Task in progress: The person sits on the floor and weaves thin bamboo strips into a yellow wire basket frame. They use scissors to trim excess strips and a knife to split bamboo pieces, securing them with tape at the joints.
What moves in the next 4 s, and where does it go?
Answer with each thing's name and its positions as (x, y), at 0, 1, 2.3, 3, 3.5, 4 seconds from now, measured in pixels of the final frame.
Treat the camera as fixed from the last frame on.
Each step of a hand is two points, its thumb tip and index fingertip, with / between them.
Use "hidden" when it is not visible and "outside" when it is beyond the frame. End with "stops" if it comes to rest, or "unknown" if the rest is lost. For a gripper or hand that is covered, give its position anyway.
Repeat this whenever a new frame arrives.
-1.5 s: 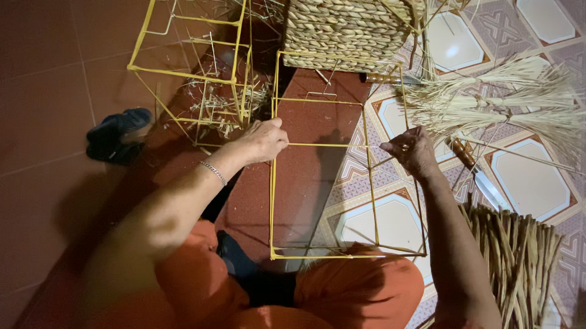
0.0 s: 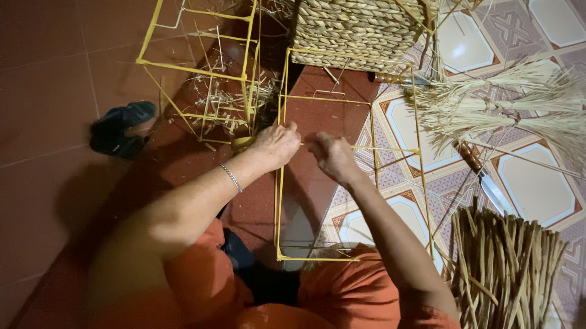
roll of yellow tape: (249, 143) (256, 150) (264, 151) (387, 120) (379, 127) hidden
left hand: (283, 143)/(285, 141) (274, 143)/(265, 150) (280, 141)/(263, 151) (385, 106)/(392, 109) (393, 114)/(393, 113) (320, 113)/(305, 113)
right hand: (311, 146)/(308, 141) (289, 142)/(292, 140) (297, 139)/(298, 137) (415, 124)/(405, 123) (404, 128)/(399, 134) (399, 124)/(396, 134)

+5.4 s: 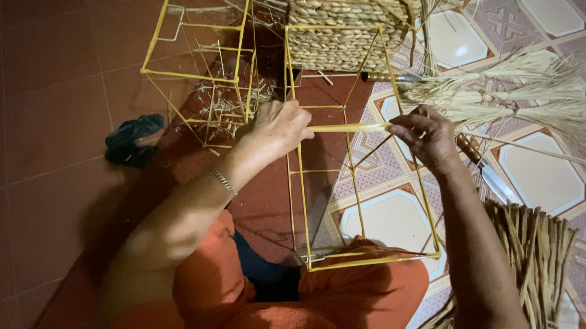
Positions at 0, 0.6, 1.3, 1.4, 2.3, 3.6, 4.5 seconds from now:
yellow wire basket frame: (353, 151) (352, 153) (351, 158) (351, 154) (354, 137) (359, 144) (359, 153)
roll of yellow tape: hidden hidden (288, 155) (287, 155) (292, 150) (299, 150) (313, 140)
left hand: (312, 135)/(298, 127) (307, 134)/(304, 137) (315, 133)/(305, 134) (313, 127)/(303, 134) (320, 125)/(310, 129) (325, 127)/(322, 130) (320, 108)/(318, 115)
right hand: (392, 131)/(394, 121) (406, 125)/(395, 116) (346, 134)/(347, 134) (370, 121)/(367, 124) (404, 118)/(408, 113) (433, 134)/(431, 125) outside

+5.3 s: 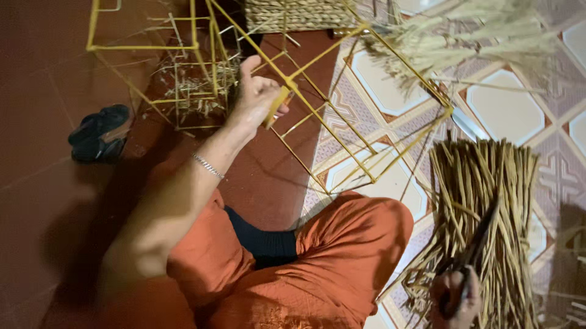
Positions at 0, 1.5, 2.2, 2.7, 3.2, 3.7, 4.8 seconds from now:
yellow wire basket frame: (330, 90) (318, 75) (317, 74) (315, 74) (318, 74) (323, 79) (323, 79)
roll of yellow tape: (277, 106) (273, 117) (273, 118) (272, 118) (274, 120) (263, 137) (279, 120)
black scissors: (469, 260) (262, 121) (276, 119) (278, 118) (263, 115) (276, 124) (416, 276)
left hand: (279, 89)/(257, 60) (289, 92)/(283, 94) (288, 93)/(284, 96) (285, 89)/(283, 95) (288, 93)/(285, 97) (285, 119)/(283, 119) (284, 83)/(282, 87)
right hand: (456, 274)/(454, 267) (325, 110)/(336, 145) (318, 105)/(330, 139) (315, 110)/(320, 128) (309, 95)/(313, 123) (324, 117)/(335, 142) (406, 278)/(435, 266)

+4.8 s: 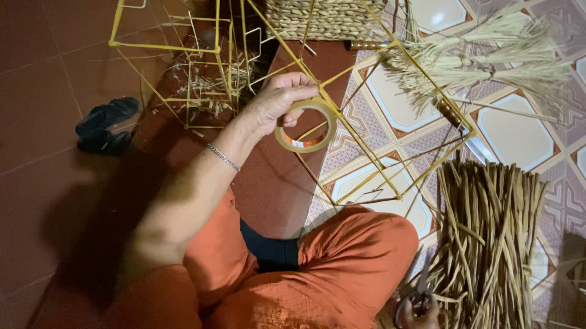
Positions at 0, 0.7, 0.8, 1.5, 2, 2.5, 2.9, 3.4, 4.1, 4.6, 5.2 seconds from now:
yellow wire basket frame: (357, 90) (357, 90) (357, 90) (392, 94) (389, 105) (353, 115) (309, 101) (324, 86) (342, 99) (359, 118) (359, 118)
roll of yellow tape: (305, 125) (279, 131) (274, 132) (236, 123) (256, 142) (257, 197) (291, 257) (289, 226) (287, 197) (315, 203) (323, 203)
black scissors: (420, 291) (404, 296) stops
left hand: (315, 89)/(312, 93) (308, 114)/(302, 115) (306, 116)/(299, 115) (262, 107)/(256, 103) (285, 132)/(281, 130) (273, 191)/(270, 195) (303, 252)/(297, 249) (376, 186)/(371, 186) (298, 198)/(296, 195) (325, 204)/(329, 195) (330, 208)/(335, 197)
right hand: (407, 290)/(437, 282) (409, 233)/(419, 215) (414, 212)/(411, 191) (492, 158)/(489, 152) (515, 136)/(504, 134) (501, 91)/(517, 81) (446, 46)/(450, 34) (350, 192)/(348, 185) (349, 178)/(345, 171) (350, 207)/(352, 199) (341, 202)/(345, 201)

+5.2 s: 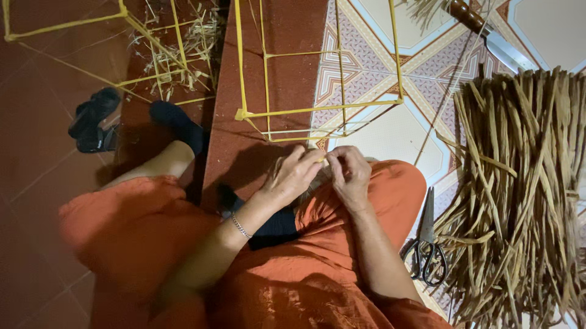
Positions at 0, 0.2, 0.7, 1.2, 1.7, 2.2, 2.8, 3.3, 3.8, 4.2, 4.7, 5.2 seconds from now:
yellow wire basket frame: (313, 53) (313, 53) (325, 56) (323, 54) (315, 50) (315, 49) (316, 53) (322, 53) (323, 55) (319, 52) (350, 48) outside
roll of yellow tape: (309, 161) (308, 157) (322, 149) (318, 151) (316, 149) (315, 150) (301, 155) (247, 155) (235, 139) (242, 131) (227, 123) hidden
left hand: (319, 165)/(323, 152) (324, 175)/(319, 140) (322, 165)/(326, 151) (324, 170)/(323, 157) (324, 167)/(321, 159) (322, 167)/(319, 155) (312, 168)/(307, 160) (270, 154)/(256, 151) (270, 139)/(254, 139) (268, 136)/(262, 135) (263, 113)/(246, 112) outside
right hand: (332, 156)/(335, 155) (342, 145)/(344, 145) (353, 133)/(351, 133) (350, 132)/(349, 132) (347, 130)/(346, 128) (344, 134)/(338, 130) (342, 134)/(341, 134) (348, 134)/(346, 133) (347, 136)/(346, 135) (343, 133)/(343, 135) (413, 97)/(404, 98) outside

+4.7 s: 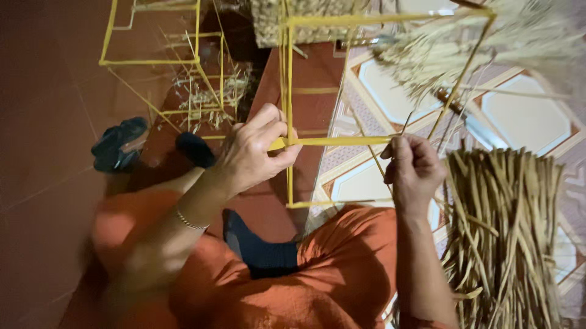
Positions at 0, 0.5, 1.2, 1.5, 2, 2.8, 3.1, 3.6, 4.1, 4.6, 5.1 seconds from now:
yellow wire basket frame: (366, 96) (380, 31) (380, 28) (380, 40) (379, 44) (381, 42) (385, 61) (416, 92) (424, 118) (424, 127) (396, 133)
roll of yellow tape: (267, 143) hidden hidden hidden hidden hidden hidden (321, 166) hidden hidden hidden
left hand: (294, 138)/(283, 136) (298, 49)/(297, 35) (295, 43)/(284, 56) (301, 62)/(297, 60) (302, 63)/(296, 63) (314, 71)/(305, 68) (323, 88)/(318, 92) (357, 179)/(354, 181) (346, 194)/(360, 176) (348, 188)/(356, 185) (349, 188)/(349, 183)
right hand: (402, 140)/(395, 141) (431, 57)/(446, 39) (441, 48)/(418, 45) (412, 59)/(395, 55) (347, 85)/(345, 60) (414, 64)/(434, 60) (415, 81)/(434, 85) (425, 170)/(437, 176) (432, 184)/(442, 183) (437, 183)/(441, 181) (424, 270)/(430, 271)

